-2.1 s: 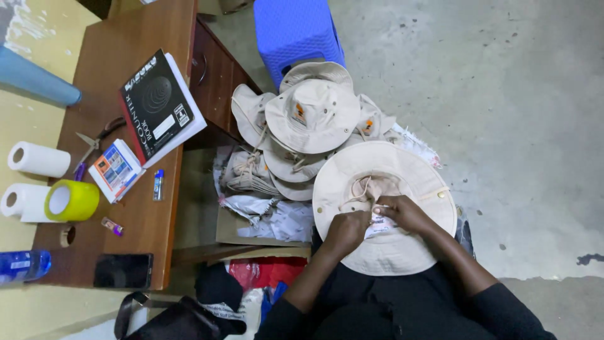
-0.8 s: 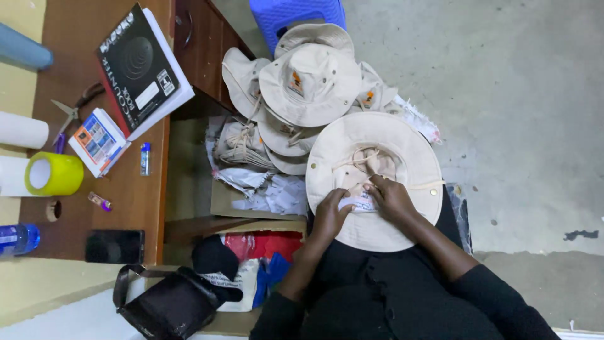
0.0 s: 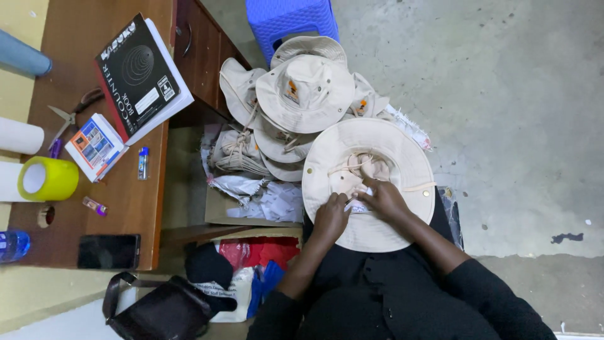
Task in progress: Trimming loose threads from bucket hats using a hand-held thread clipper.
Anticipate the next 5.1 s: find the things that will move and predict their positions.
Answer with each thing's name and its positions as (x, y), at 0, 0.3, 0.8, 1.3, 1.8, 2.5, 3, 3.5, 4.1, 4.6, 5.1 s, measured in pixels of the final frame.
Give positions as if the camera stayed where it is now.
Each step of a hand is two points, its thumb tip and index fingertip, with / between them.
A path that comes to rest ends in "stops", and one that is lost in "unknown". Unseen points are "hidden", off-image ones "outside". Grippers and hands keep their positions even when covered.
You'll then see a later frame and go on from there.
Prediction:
beige bucket hat: (368, 184) (369, 185) (367, 184) (366, 186) (365, 180) (367, 181) (383, 186) (382, 186) stops
small black thread clipper: (347, 202) (350, 208) (351, 206) (340, 208) (343, 200) (349, 187) (371, 185) (374, 189) (357, 178) (363, 180) (371, 183)
white backing paper scraps: (359, 201) (361, 200) (362, 202) (362, 205) (364, 203) (364, 190) (379, 196) (380, 200) (381, 199) (382, 193) (381, 192)
left hand: (349, 209)/(345, 205) (347, 210)/(350, 208) (346, 210)/(348, 208) (343, 212)/(335, 211) (395, 249)/(393, 246) (355, 186)/(358, 179) (377, 191)/(376, 185) (387, 192)/(378, 190) (373, 180)/(370, 186) (374, 172)/(372, 177) (388, 187)/(385, 180)
right hand: (352, 194)/(357, 179) (352, 190)/(358, 180) (352, 196)/(350, 170) (336, 207)/(343, 201) (335, 191)/(347, 191) (369, 198)/(369, 194) (393, 198)/(393, 194) (387, 197)/(386, 195) (374, 226)/(373, 222) (396, 194)/(396, 183) (393, 199)/(387, 195)

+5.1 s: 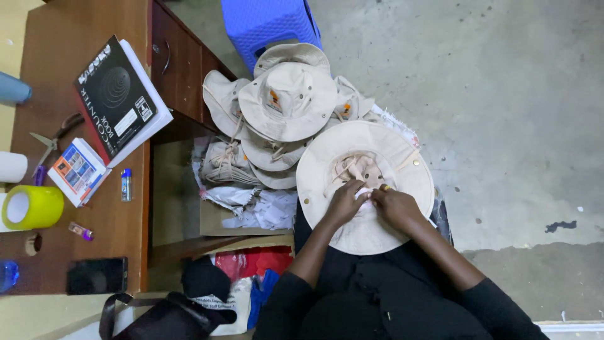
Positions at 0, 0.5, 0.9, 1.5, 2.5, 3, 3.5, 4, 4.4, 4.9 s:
small black thread clipper: (353, 190) (361, 193) (361, 190) (363, 181) (368, 184) (354, 179) (359, 189) (377, 200) (372, 198) (362, 198)
white backing paper scraps: (365, 197) (368, 200) (367, 201) (379, 198) (371, 196) (374, 200) (369, 191) (366, 185) (377, 201) (368, 187)
left hand: (371, 192)/(368, 185) (370, 193)/(369, 189) (367, 190)/(364, 188) (369, 180)/(366, 178) (371, 185)/(368, 182) (360, 174)/(360, 174) (363, 187)/(365, 175) (375, 204)/(380, 193) (375, 193)/(376, 194) (362, 200)/(369, 189)
right hand: (377, 204)/(372, 200) (376, 206)/(377, 207) (379, 214)/(378, 215) (380, 206)/(384, 197) (376, 204)/(378, 208) (374, 204)/(367, 202) (380, 189)/(380, 185) (397, 214)/(385, 206) (396, 211)/(386, 206) (380, 192)/(377, 188)

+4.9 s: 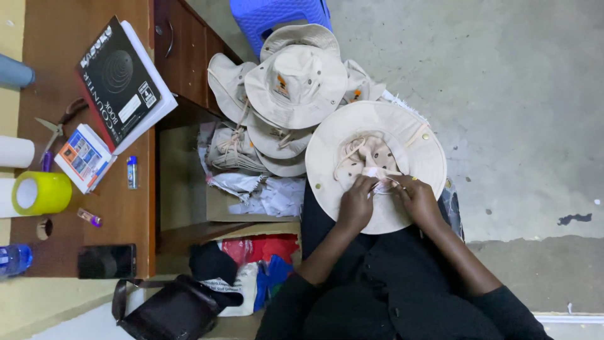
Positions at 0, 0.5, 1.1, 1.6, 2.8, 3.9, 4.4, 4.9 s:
beige bucket hat: (376, 167) (358, 165) (277, 256) stops
beige bucket hat: (295, 85) (295, 85) (295, 85) (295, 85) (295, 85) (295, 85) (293, 89) (278, 69)
small black thread clipper: (372, 189) (340, 187) (272, 240) hidden (256, 197) (267, 177) hidden hidden
white backing paper scraps: (378, 178) (414, 203) (332, 214) (279, 199) (272, 199) hidden hidden hidden
left hand: (371, 191)/(379, 180) (331, 195)/(338, 183) (274, 238)/(274, 239) (284, 196)/(285, 195) (263, 188)/(268, 189) (255, 177)/(265, 175) (291, 140)/(283, 122) (272, 89)/(274, 95)
right hand: (391, 183)/(388, 179) (437, 169)/(412, 191) (329, 188)/(320, 196) (279, 196)/(275, 185) (275, 210)/(279, 208) (270, 184)/(278, 183) (306, 180)/(310, 181) (338, 164)/(330, 161)

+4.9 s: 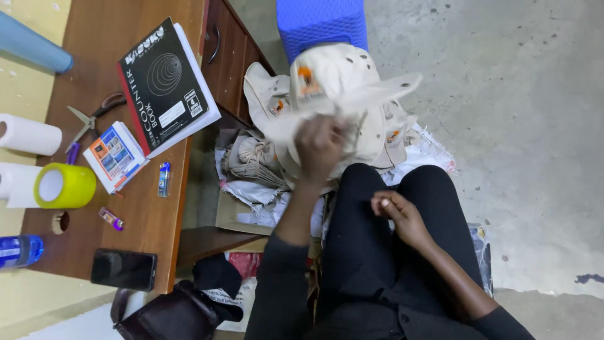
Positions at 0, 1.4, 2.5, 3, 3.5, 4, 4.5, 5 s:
beige bucket hat: (336, 96) (441, 234) (453, 246) (456, 247) (453, 246) (449, 243) stops
small black thread clipper: hidden (403, 234) (426, 288) (425, 287) (420, 286) (415, 281) (416, 280) (410, 278)
left hand: (339, 121)/(340, 129) (384, 230)/(393, 205) (424, 294)/(427, 275) (425, 293)/(428, 271) (420, 292)/(422, 271) (419, 288)/(418, 265) (418, 289)/(419, 268) (410, 284)/(410, 269)
right hand: (383, 201)/(374, 196) (455, 266)/(444, 249) (439, 277)/(437, 261) (439, 277)/(436, 264) (441, 275)/(437, 261) (439, 277)/(436, 260) (436, 280)/(432, 263) (429, 282)/(421, 262)

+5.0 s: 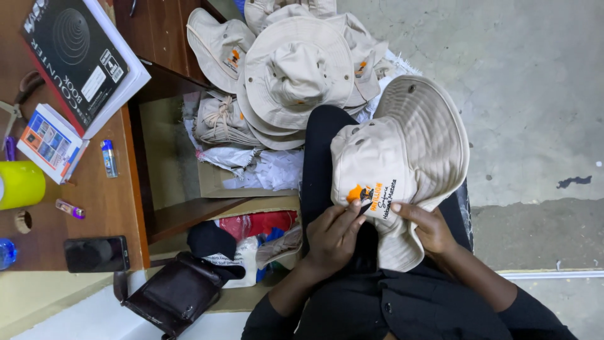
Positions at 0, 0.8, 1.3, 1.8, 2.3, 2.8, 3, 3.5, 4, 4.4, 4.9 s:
right hand: (386, 210)/(379, 191) (397, 210)/(389, 186) (393, 213)/(383, 191) (390, 211)/(380, 193) (391, 213)/(381, 192) (392, 214)/(381, 194) (393, 211)/(381, 192) (404, 213)/(394, 197) (398, 212)/(387, 195) (398, 214)/(384, 197) (400, 214)/(390, 196)

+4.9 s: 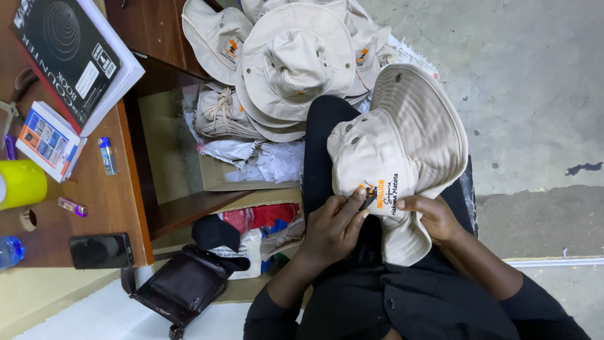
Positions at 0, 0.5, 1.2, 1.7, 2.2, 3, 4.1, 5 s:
left hand: (364, 211)/(365, 190) (359, 212)/(365, 192) (362, 209)/(364, 186) (358, 212)/(366, 191) (359, 211)/(362, 193) (356, 211)/(362, 194) (350, 207)/(355, 191) (358, 214)/(358, 189)
right hand: (404, 207)/(393, 188) (397, 205)/(385, 185) (400, 208)/(388, 185) (414, 201)/(403, 187) (413, 203)/(402, 191) (405, 209)/(394, 193) (400, 204)/(385, 182) (410, 206)/(399, 187)

